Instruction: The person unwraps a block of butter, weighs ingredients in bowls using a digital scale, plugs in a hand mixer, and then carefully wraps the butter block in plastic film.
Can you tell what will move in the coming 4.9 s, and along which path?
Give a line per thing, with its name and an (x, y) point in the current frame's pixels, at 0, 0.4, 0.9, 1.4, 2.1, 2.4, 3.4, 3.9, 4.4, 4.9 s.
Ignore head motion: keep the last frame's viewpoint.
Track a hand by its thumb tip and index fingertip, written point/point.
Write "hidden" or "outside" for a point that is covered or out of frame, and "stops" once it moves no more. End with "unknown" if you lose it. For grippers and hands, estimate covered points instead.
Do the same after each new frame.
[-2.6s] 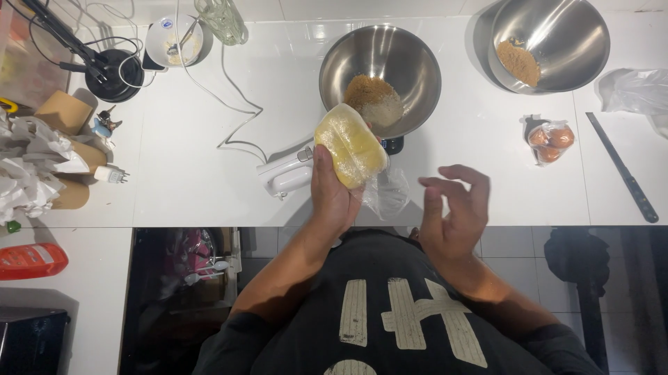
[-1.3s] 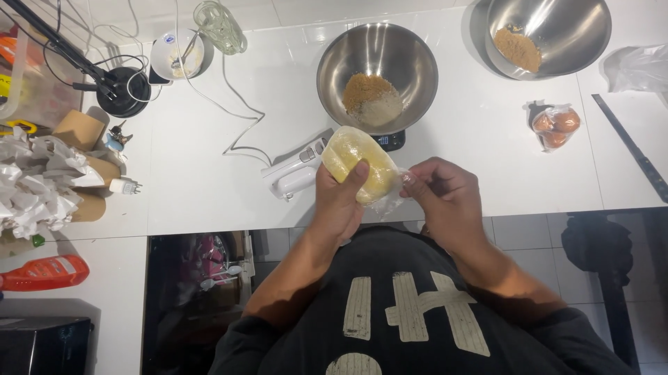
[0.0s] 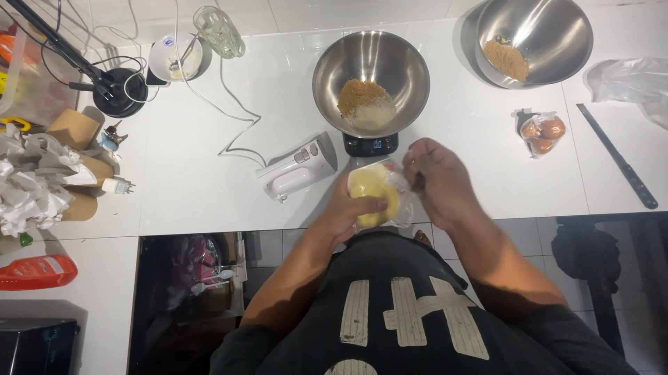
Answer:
yellow butter block: (373, 194) (381, 199) (355, 184) (349, 182) (379, 185) (382, 181) (373, 164) (370, 154) (332, 148) (321, 144)
clear plastic film: (398, 195) (417, 185) (398, 182) (414, 171) (384, 192) (384, 191) (379, 156) (373, 147) (357, 163) (353, 171)
left hand: (392, 204)/(388, 174) (378, 188)/(387, 167) (337, 163)/(367, 163) (328, 155)/(359, 162) (365, 157)/(372, 170) (358, 153)/(370, 165) (348, 154)/(346, 145) (366, 161)/(352, 142) (292, 144)/(309, 137) (278, 141)/(301, 123)
right hand: (418, 152)/(410, 159) (454, 141)/(445, 144) (414, 149)/(407, 166) (467, 129)/(459, 145) (399, 175)/(394, 174) (400, 169)/(398, 167) (409, 169)/(408, 167) (386, 170)/(384, 172) (390, 198)/(394, 205) (411, 184)/(425, 166)

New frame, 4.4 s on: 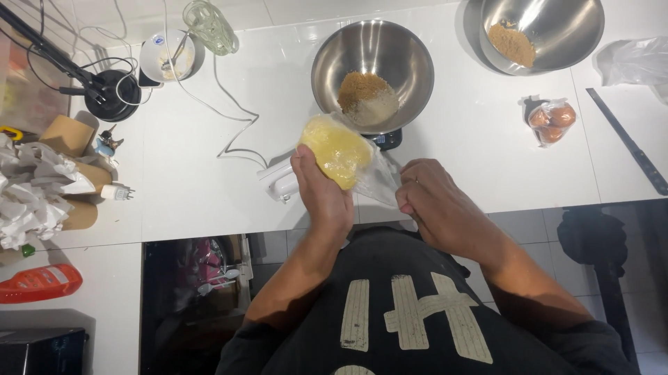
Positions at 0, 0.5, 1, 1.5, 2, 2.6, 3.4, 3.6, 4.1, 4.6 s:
yellow butter block: (336, 151) (324, 147) (341, 153) (332, 155) (363, 200) (373, 204) (390, 196) (395, 199) (416, 204) (456, 179)
clear plastic film: (363, 167) (358, 174) (366, 164) (356, 186) (362, 234) (371, 216) (386, 212) (388, 215) (418, 193) (450, 189)
left hand: (294, 150)/(311, 140) (280, 147)/(302, 125) (324, 151)/(315, 136) (304, 147)/(312, 129) (370, 210)/(374, 167) (387, 221)/(376, 178) (409, 218)/(397, 178) (420, 224)/(397, 185) (427, 229)/(426, 193) (467, 201)/(457, 174)
right hand: (399, 203)/(403, 210) (421, 189)/(435, 170) (380, 197)/(388, 215) (427, 179)/(422, 174) (395, 167)/(386, 172) (420, 134)/(413, 141) (422, 154)/(421, 151) (402, 176)/(402, 168) (441, 131)/(437, 141) (514, 135)/(514, 135)

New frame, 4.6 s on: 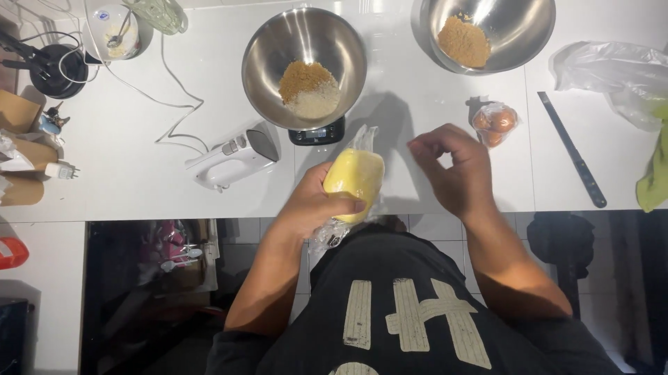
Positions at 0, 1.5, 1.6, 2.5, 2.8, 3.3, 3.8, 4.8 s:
yellow butter block: (354, 184) (358, 167) (363, 163) (363, 132) (349, 126) (342, 142) (350, 156) (373, 151)
clear plastic film: (347, 195) (374, 160) (375, 154) (370, 130) (365, 128) (357, 128) (366, 138) (401, 153)
left hand: (360, 208)/(358, 180) (351, 175)/(365, 161) (359, 165)/(373, 158) (349, 130)/(361, 115) (329, 125)/(350, 107) (326, 132)/(346, 107) (343, 152)/(363, 124) (356, 128)/(382, 132)
right hand: (413, 144)/(413, 144) (484, 94)/(474, 94) (453, 124)/(443, 127) (426, 161)/(421, 173) (442, 154)/(432, 161) (425, 192)/(423, 197) (387, 161)/(392, 142) (471, 133)/(497, 110)

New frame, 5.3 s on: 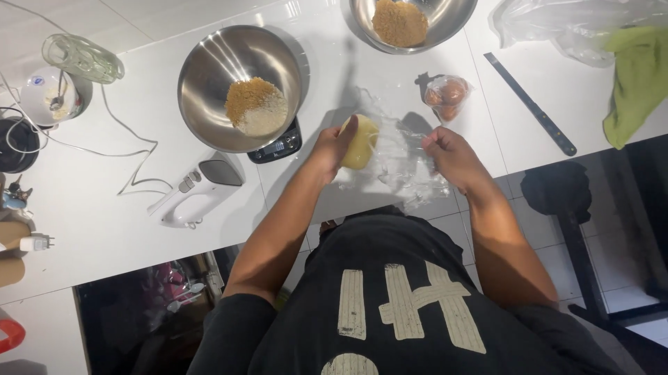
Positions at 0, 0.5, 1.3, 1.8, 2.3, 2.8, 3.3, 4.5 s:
yellow butter block: (357, 143) (390, 154) (386, 149) (390, 150) (386, 149) (396, 153) (409, 141) (454, 152)
clear plastic film: (395, 154) (415, 160) (390, 147) (384, 153) (364, 158) (368, 157) (377, 160) (382, 155)
left hand: (357, 114)/(363, 133) (388, 132)/(378, 138) (321, 139)/(323, 143) (298, 151)/(299, 158) (339, 183)/(341, 175) (361, 181)/(353, 176) (361, 187)/(342, 177) (348, 124)/(362, 122)
right hand: (429, 139)/(426, 151) (445, 145)/(442, 151) (459, 136)/(457, 140) (461, 129)/(461, 136) (387, 173)/(378, 156) (410, 173)/(386, 157) (433, 158)/(416, 152) (461, 174)/(457, 126)

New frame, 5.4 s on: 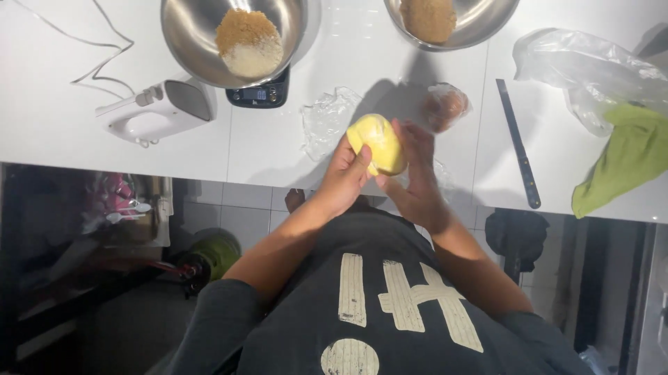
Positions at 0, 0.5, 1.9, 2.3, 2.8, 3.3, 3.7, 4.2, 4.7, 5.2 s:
yellow butter block: (376, 145) (315, 162) (228, 265) (227, 273) (228, 265) (219, 242) (190, 242) (188, 200) (181, 235) (214, 248)
clear plastic film: (376, 143) (320, 161) (231, 263) (254, 242) (226, 226) (220, 215) (185, 216) (192, 216) (190, 219) (228, 258)
left hand: (366, 145)/(373, 124) (327, 174)/(296, 137) (229, 279)/(238, 240) (231, 296)/(233, 243) (214, 266)/(237, 235) (191, 251)/(212, 213) (161, 258)/(182, 214) (132, 206)/(188, 185) (145, 245)/(182, 205) (168, 224)/(229, 224)
right hand: (376, 176)/(394, 125) (345, 149)/(345, 153) (237, 254)/(255, 250) (296, 218)/(285, 212) (314, 231)/(316, 213) (250, 247)/(256, 248) (221, 265)/(229, 252) (225, 285)/(256, 276) (245, 244)/(251, 245) (276, 244)/(270, 257)

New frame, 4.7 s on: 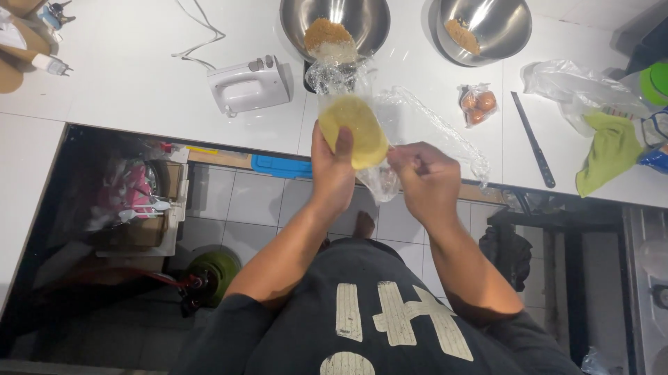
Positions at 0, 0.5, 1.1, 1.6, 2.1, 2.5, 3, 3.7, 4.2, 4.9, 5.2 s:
yellow butter block: (353, 131) (357, 160) (368, 167) (364, 170) (357, 173) (358, 173) (357, 173) (358, 177) (354, 173) (351, 166) (349, 156)
clear plastic film: (356, 123) (376, 163) (376, 169) (382, 164) (378, 169) (379, 169) (380, 169) (378, 178) (375, 169) (371, 153) (368, 152)
left hand: (337, 127)/(346, 114) (329, 131)/(371, 141) (390, 173)/(378, 154) (376, 180)/(374, 156) (366, 167)/(367, 152) (363, 165)/(366, 152) (359, 159)/(365, 153) (362, 165)/(368, 163) (363, 160)/(362, 160) (332, 143)/(359, 143) (326, 137)/(350, 138)
right hand: (390, 152)/(394, 154) (432, 139)/(423, 152) (389, 159)/(386, 167) (414, 152)/(408, 157) (412, 157)/(402, 159) (413, 157)/(404, 158) (419, 150)/(409, 159) (385, 136)/(384, 149) (400, 125)/(402, 137) (423, 157)/(439, 133) (392, 180)/(394, 175)

